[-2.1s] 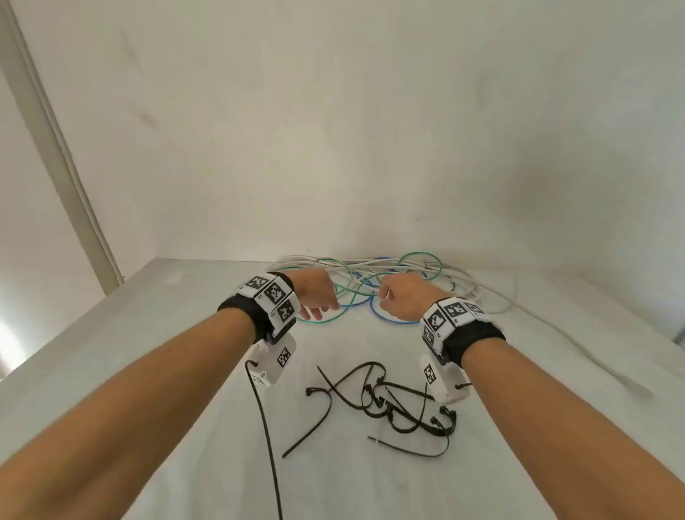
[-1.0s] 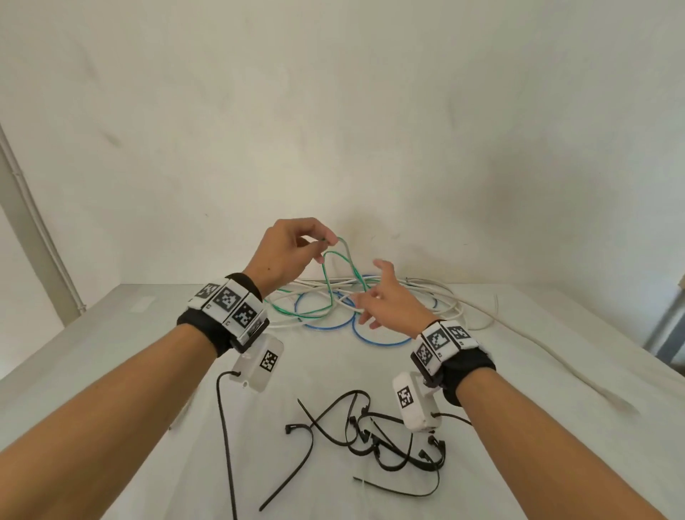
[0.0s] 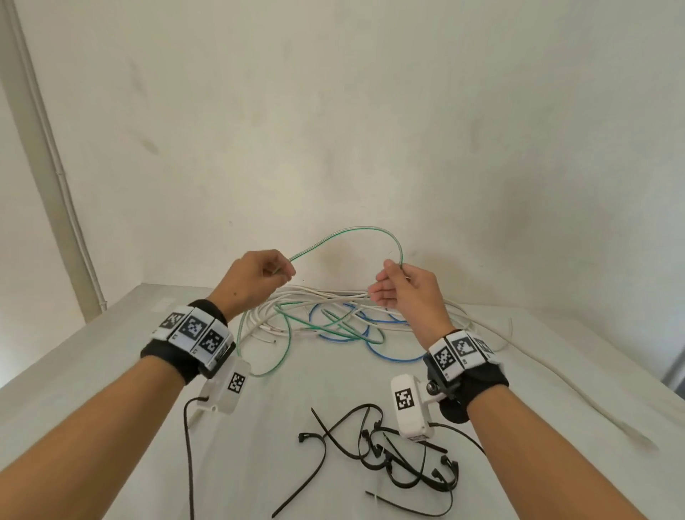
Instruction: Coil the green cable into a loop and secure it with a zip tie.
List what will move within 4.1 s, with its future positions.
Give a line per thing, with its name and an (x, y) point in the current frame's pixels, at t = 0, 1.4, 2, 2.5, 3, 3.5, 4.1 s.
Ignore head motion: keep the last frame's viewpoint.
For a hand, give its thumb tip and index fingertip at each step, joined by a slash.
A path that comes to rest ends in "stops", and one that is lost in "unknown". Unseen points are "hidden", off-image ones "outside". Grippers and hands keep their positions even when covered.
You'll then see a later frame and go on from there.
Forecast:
green cable: (353, 229) (358, 311) (346, 312) (336, 321) (332, 315) (332, 319) (338, 327)
left hand: (283, 281)/(292, 279) (320, 282)/(307, 310) (312, 271)/(325, 279) (319, 295)/(334, 306) (315, 275)/(333, 295) (311, 281)/(308, 294) (328, 281)/(343, 297)
right hand: (388, 261)/(377, 280) (379, 248)/(373, 252) (369, 281)/(367, 281) (344, 283)/(332, 294) (333, 276)/(336, 279) (347, 288)/(352, 297) (345, 284)/(354, 291)

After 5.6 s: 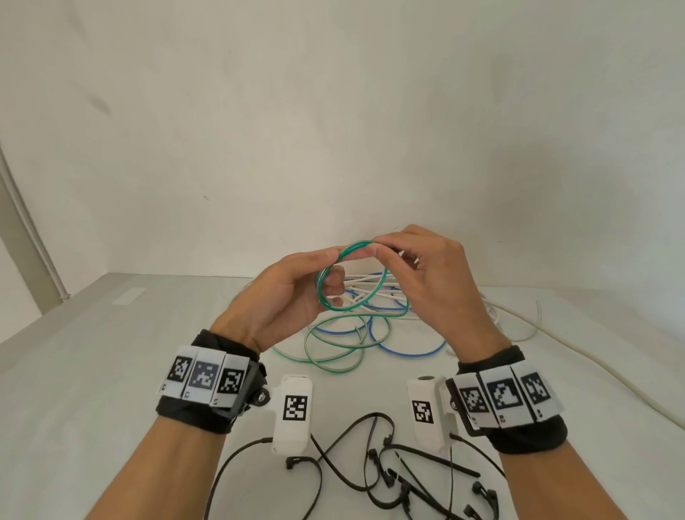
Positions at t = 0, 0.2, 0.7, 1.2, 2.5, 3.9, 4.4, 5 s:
green cable: (353, 295) (360, 298) (355, 292) (366, 295) (327, 262) (332, 258) (348, 269) (348, 297)
left hand: (334, 254)/(368, 258) (336, 252)/(370, 261) (333, 257)/(363, 261) (333, 268)/(366, 263) (292, 218)/(293, 227) (343, 257)/(341, 256) (341, 270)/(334, 289) (350, 273)/(316, 292)
right hand: (375, 244)/(361, 246) (381, 241)/(375, 247) (382, 242)/(382, 251) (381, 245)/(382, 257) (343, 294)/(337, 283) (350, 295)/(356, 271) (386, 253)/(373, 235) (435, 249)/(422, 273)

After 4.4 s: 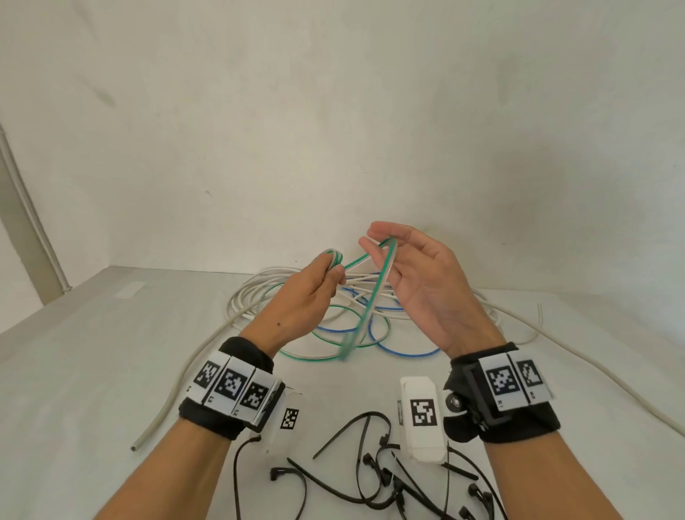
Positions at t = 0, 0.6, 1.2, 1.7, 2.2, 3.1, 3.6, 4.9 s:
green cable: (348, 266) (347, 294) (357, 301) (362, 287) (328, 239) (330, 253) (334, 261) (352, 286)
left hand: (341, 267)/(334, 286) (350, 271)/(315, 288) (358, 260)/(328, 287) (352, 244)/(319, 271) (295, 207)/(298, 226) (322, 227)/(334, 239) (332, 236)/(343, 252) (339, 252)/(336, 266)
right hand: (387, 251)/(374, 232) (436, 248)/(423, 273) (390, 259)/(406, 201) (379, 252)/(369, 250) (371, 286)/(368, 270) (343, 270)/(339, 281) (335, 270)/(353, 301) (382, 248)/(393, 278)

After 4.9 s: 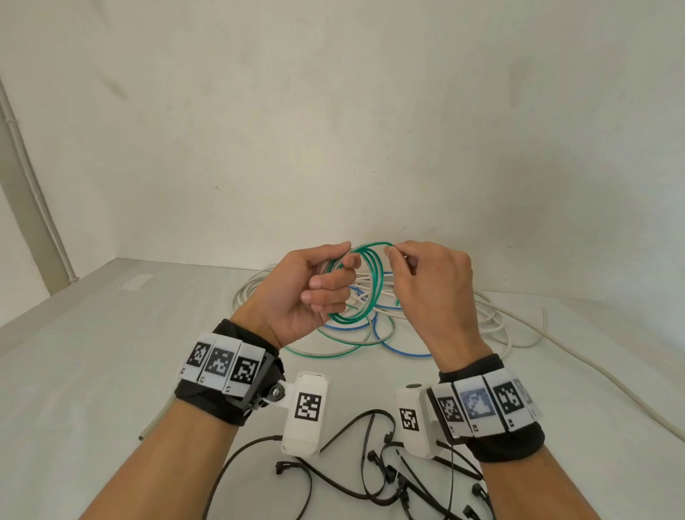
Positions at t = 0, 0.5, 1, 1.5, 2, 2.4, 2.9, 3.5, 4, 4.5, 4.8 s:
green cable: (362, 283) (351, 281) (361, 280) (360, 283) (365, 275) (376, 285) (392, 292) (405, 293) (401, 294) (385, 318) (383, 318)
black zip tie: (360, 416) (360, 416) (360, 416) (360, 416) (360, 416) (360, 416) (360, 416) (363, 416) (367, 388) (369, 298) (362, 287)
left hand: (350, 249)/(348, 263) (333, 245)/(316, 262) (347, 234)/(323, 266) (348, 240)/(319, 268) (341, 232)/(333, 265) (364, 245)/(375, 279) (370, 289)/(378, 302) (363, 408)/(356, 403) (363, 382)/(353, 387) (348, 288)/(349, 295) (346, 284)/(347, 288)
right hand: (391, 247)/(402, 277) (380, 275)/(361, 290) (379, 244)/(369, 265) (386, 250)/(364, 267) (389, 245)/(384, 265) (398, 237)/(392, 268) (397, 236)/(407, 271) (406, 241)/(421, 275) (404, 244)/(420, 276) (373, 264)/(399, 292) (373, 266)/(369, 278)

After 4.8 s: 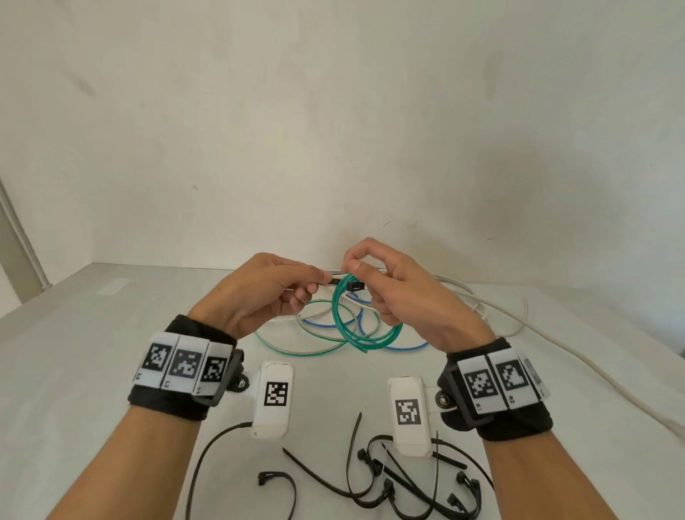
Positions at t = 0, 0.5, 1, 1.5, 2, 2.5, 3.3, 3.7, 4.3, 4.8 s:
green cable: (365, 313) (357, 315) (352, 298) (359, 288) (360, 298) (355, 293) (368, 285) (364, 289) (362, 290) (361, 295)
black zip tie: (342, 283) (334, 277) (332, 241) (352, 234) (353, 246) (348, 251) (359, 248) (344, 256) (341, 259) (342, 232)
left hand: (327, 281)/(329, 285) (320, 273)/(327, 278) (329, 236)/(335, 235) (331, 257)/(355, 241) (326, 254)/(346, 240) (334, 252)/(348, 239) (353, 235)/(360, 235) (341, 235)/(341, 241) (336, 231)/(336, 233) (357, 249)/(360, 235)
right hand: (354, 262)/(351, 274) (345, 270)/(344, 279) (350, 246)/(343, 264) (362, 236)/(348, 250) (359, 243)/(353, 259) (354, 247)/(353, 243) (362, 233)/(358, 233) (351, 241)/(346, 239) (347, 247)/(346, 252) (364, 239)/(352, 247)

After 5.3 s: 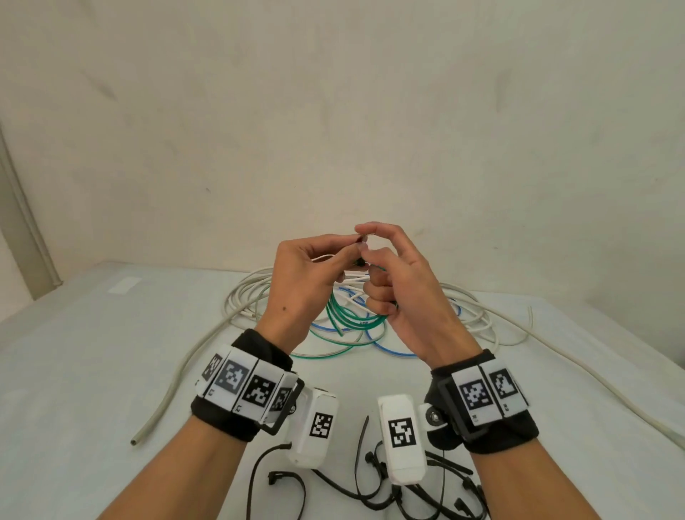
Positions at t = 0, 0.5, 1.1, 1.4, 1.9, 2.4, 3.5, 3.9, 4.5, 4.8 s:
green cable: (354, 309) (363, 300) (357, 293) (354, 299) (349, 275) (190, 326) hidden hidden hidden hidden
green cable: (330, 342) (330, 342) (330, 342) (330, 342) (330, 342) (330, 342) (328, 271) (345, 232) (338, 264) (333, 259)
black zip tie: (362, 251) (369, 230) (348, 246) (350, 255) (356, 241) (192, 298) (120, 306) hidden hidden hidden
left hand: (359, 246)/(364, 241) (368, 250)/(371, 246) (347, 245)/(348, 241) (333, 248)/(334, 252) (335, 267)/(339, 247) (172, 318)/(173, 324) (316, 229)/(310, 247) (282, 184)/(286, 214) (283, 206)/(289, 226) (286, 220)/(288, 240)
right hand: (365, 251)/(356, 233) (369, 243)/(364, 238) (359, 263)/(347, 253) (356, 267)/(345, 266) (366, 254)/(356, 256) (319, 337)/(330, 344) (337, 249)/(340, 250) (382, 283)/(383, 297) (374, 277)/(374, 270) (388, 234)/(374, 235)

